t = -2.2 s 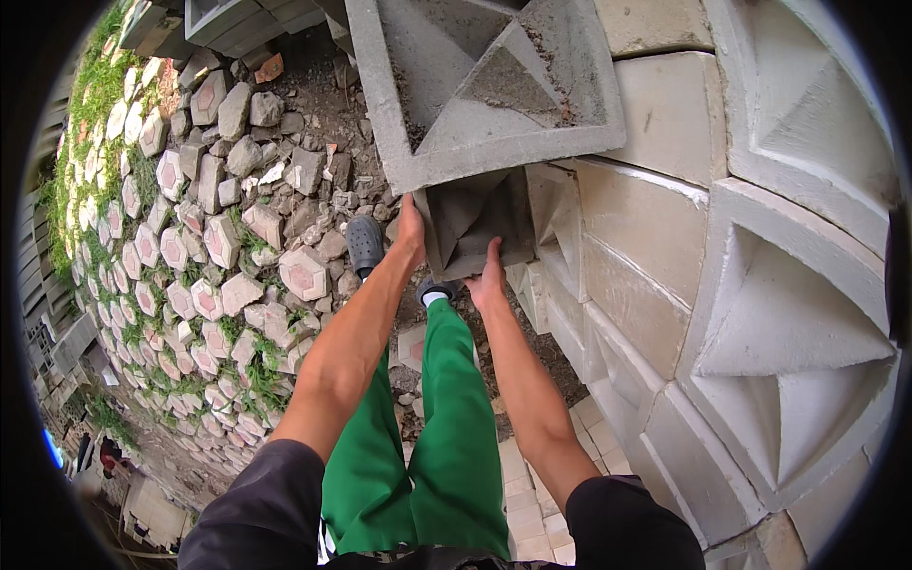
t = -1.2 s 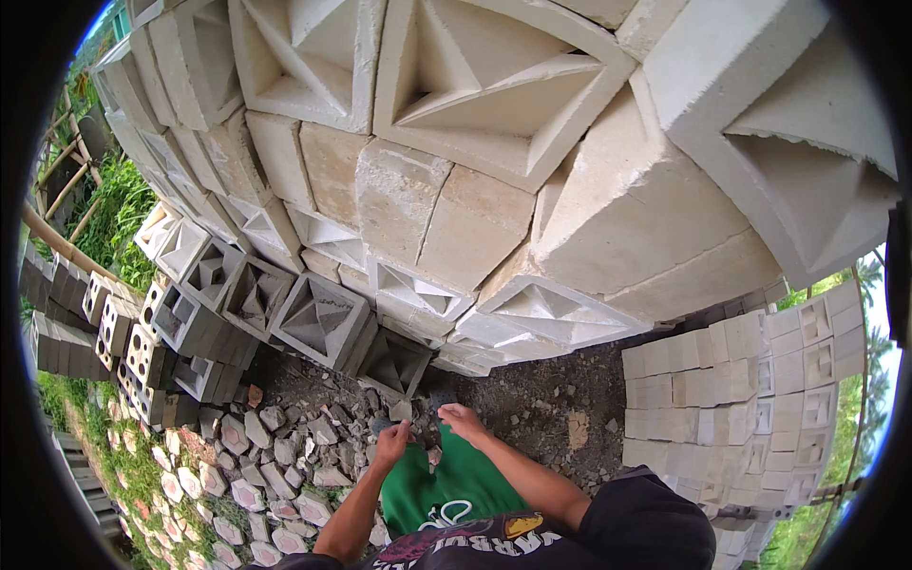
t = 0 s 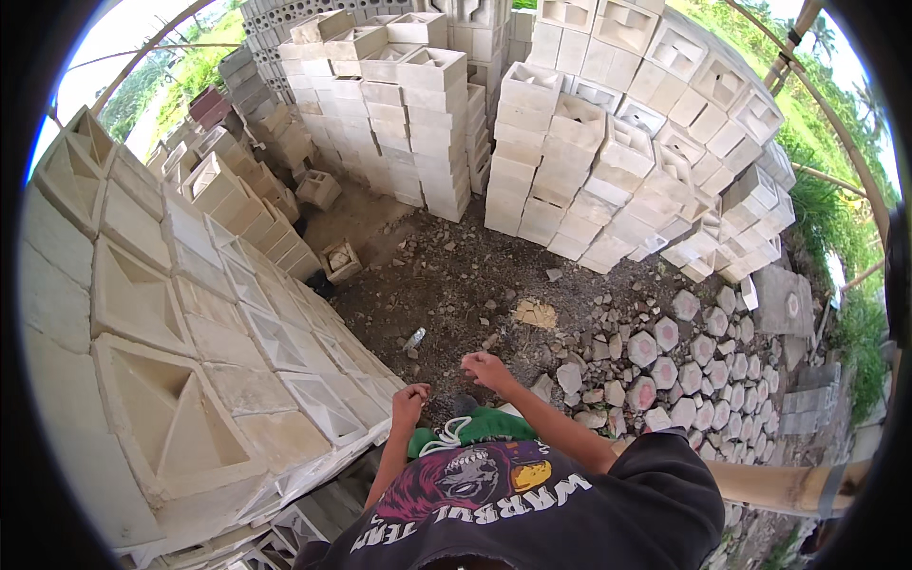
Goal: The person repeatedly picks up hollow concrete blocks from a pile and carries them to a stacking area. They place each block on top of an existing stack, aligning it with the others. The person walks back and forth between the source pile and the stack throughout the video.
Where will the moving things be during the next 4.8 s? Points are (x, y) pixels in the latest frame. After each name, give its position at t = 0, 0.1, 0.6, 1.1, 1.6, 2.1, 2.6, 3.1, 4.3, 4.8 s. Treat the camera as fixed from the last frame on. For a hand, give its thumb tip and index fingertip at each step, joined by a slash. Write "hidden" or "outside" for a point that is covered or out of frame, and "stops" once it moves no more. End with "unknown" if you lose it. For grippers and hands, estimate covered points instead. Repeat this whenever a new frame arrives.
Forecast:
left hand: (421, 398)/(426, 398) (432, 380)/(433, 380) (473, 321)/(468, 318) (485, 252)/(487, 250) (522, 257)/(526, 255) (609, 255)/(612, 256) (638, 266)/(641, 269) (695, 258)/(696, 262) (735, 300)/(734, 302) (760, 305)/(761, 296)
right hand: (465, 360)/(464, 362) (484, 352)/(482, 355) (528, 341)/(522, 343) (533, 276)/(526, 283) (566, 284)/(551, 297) (641, 293)/(629, 298) (656, 312)/(650, 314) (702, 291)/(690, 292) (746, 326)/(740, 323) (767, 328)/(764, 326)

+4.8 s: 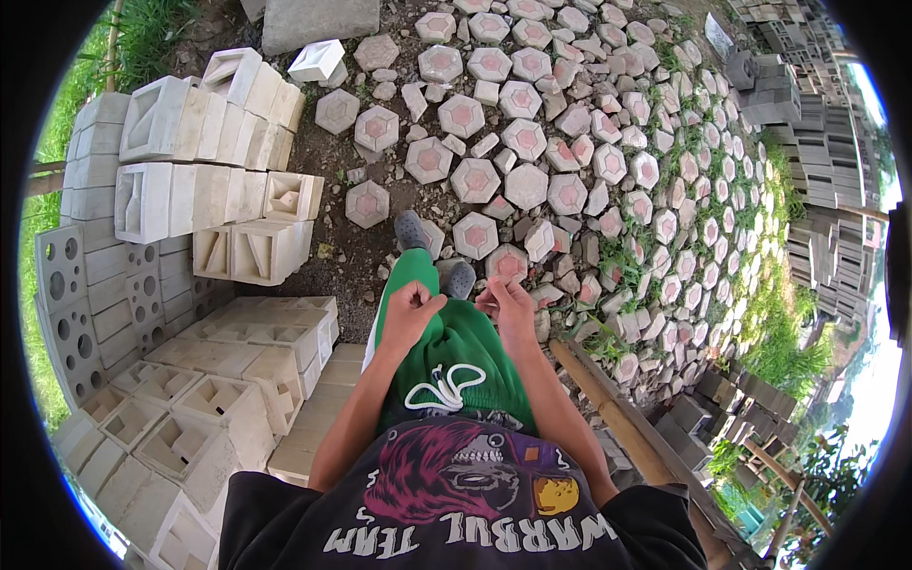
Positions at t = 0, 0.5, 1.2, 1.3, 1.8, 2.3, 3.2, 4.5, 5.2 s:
left hand: (441, 299)/(423, 305) (410, 172)/(395, 180) (442, 55)/(432, 65) (469, 30)/(460, 41) outside/(525, 5) outside outside outside outside
right hand: (496, 278)/(489, 287) (480, 185)/(467, 191) (505, 52)/(501, 75) (525, 36)/(522, 57) (557, 14)/(551, 28) outside outside outside outside

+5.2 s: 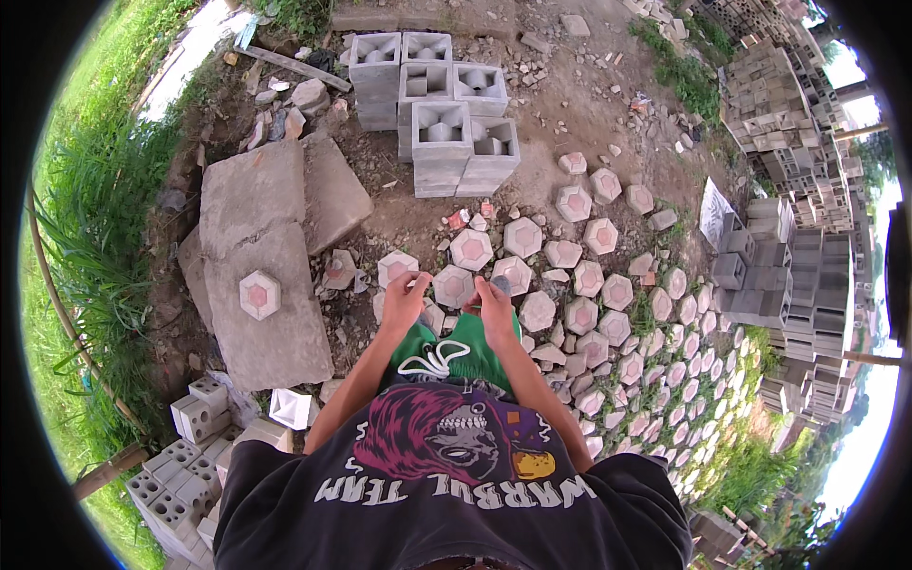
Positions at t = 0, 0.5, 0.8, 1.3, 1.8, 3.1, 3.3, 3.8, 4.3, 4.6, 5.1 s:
gray hollow concrete block: (442, 128) (442, 128) (442, 128) (442, 128) (442, 128) (442, 128) (442, 128) (440, 136) (443, 136) (482, 148) (558, 132)
left hand: (427, 276)/(429, 282) (529, 188)/(530, 201) (573, 177)/(570, 180) (607, 143)/(599, 143) (590, 102)/(583, 106) (543, 150)/(540, 160) (481, 153)/(472, 169) (422, 128)/(410, 136) (412, 120)/(406, 141) (439, 157)/(455, 171) (525, 159)/(531, 157)
right hand: (481, 279)/(476, 298) (574, 211)/(567, 225) (606, 201)/(600, 203) (628, 158)/(622, 158) (616, 99)/(611, 108) (550, 120)/(553, 125) (519, 128)/(523, 136) (463, 145)/(465, 137) (467, 146)/(464, 136) (511, 150)/(498, 142) (576, 119)/(556, 118)

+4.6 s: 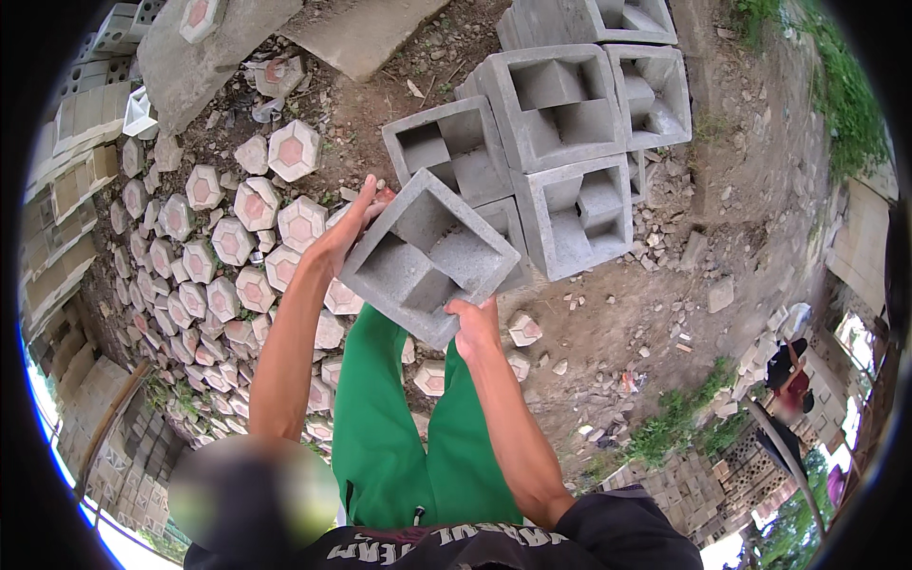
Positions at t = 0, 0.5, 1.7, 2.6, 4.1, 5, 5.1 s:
gray hollow concrete block: (430, 258) (480, 410) (234, 484) (171, 475) (176, 508) (189, 515) (190, 515)
left hand: (376, 183)/(391, 209) (406, 364)/(436, 353) (230, 497)/(218, 466) (204, 498)/(193, 473) (200, 521)/(194, 509) (206, 523)/(201, 511) (207, 523)/(202, 512)
right hand: (449, 308)/(472, 270) (520, 426)/(526, 384) (156, 423)/(186, 434) (133, 447)/(156, 456) (159, 498)/(172, 498) (170, 506)/(181, 508) (171, 506)/(182, 507)

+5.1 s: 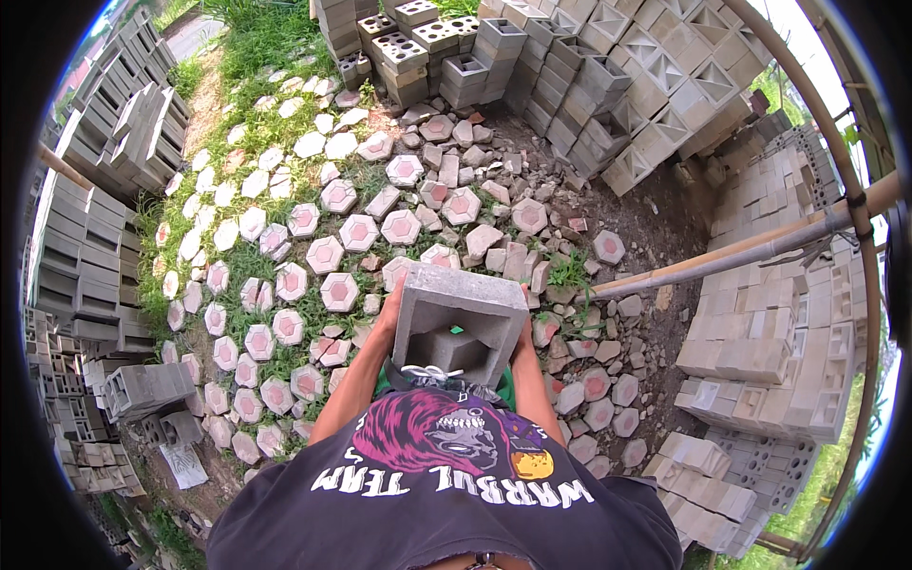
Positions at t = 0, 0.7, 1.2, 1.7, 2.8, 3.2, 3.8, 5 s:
gray hollow concrete block: (457, 323) (454, 167) (503, 129) (525, 86) (526, 42) (515, 37) (502, 28) (501, 39)
left hand: (401, 275)/(425, 282) (406, 142)/(426, 149) (457, 94)/(470, 115) (489, 62)/(500, 83) (493, 48)/(502, 55) (486, 45)/(494, 53) (475, 28)/(483, 36) (469, 35)/(474, 42)
right hand: (526, 286)/(488, 285) (504, 123)/(477, 134) (543, 110)/(519, 119) (552, 80)/(537, 94) (544, 34)/(537, 47) (526, 25)/(529, 35) (510, 22)/(511, 26) (521, 35)/(521, 47)

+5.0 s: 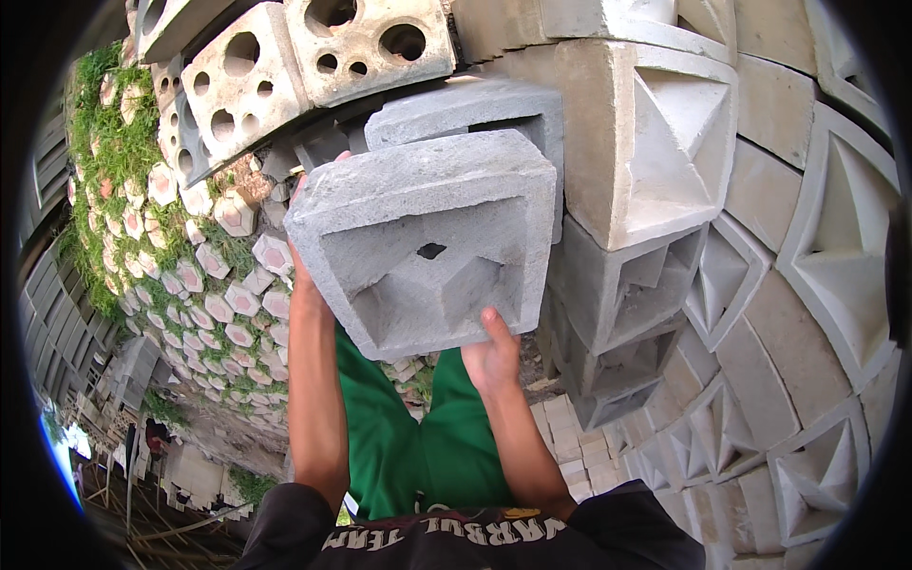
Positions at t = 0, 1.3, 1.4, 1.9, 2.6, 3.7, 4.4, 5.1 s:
gray hollow concrete block: (428, 242) (475, 213) (480, 214) (493, 212) (502, 212) (470, 208) (464, 207) (443, 210)
left hand: (305, 196)/(340, 178) (338, 128)/(386, 116) (342, 126)/(388, 114) (347, 138)/(398, 123) (345, 154)/(387, 128) (424, 236)/(390, 190) (453, 223)/(383, 188) (453, 238)/(406, 189)

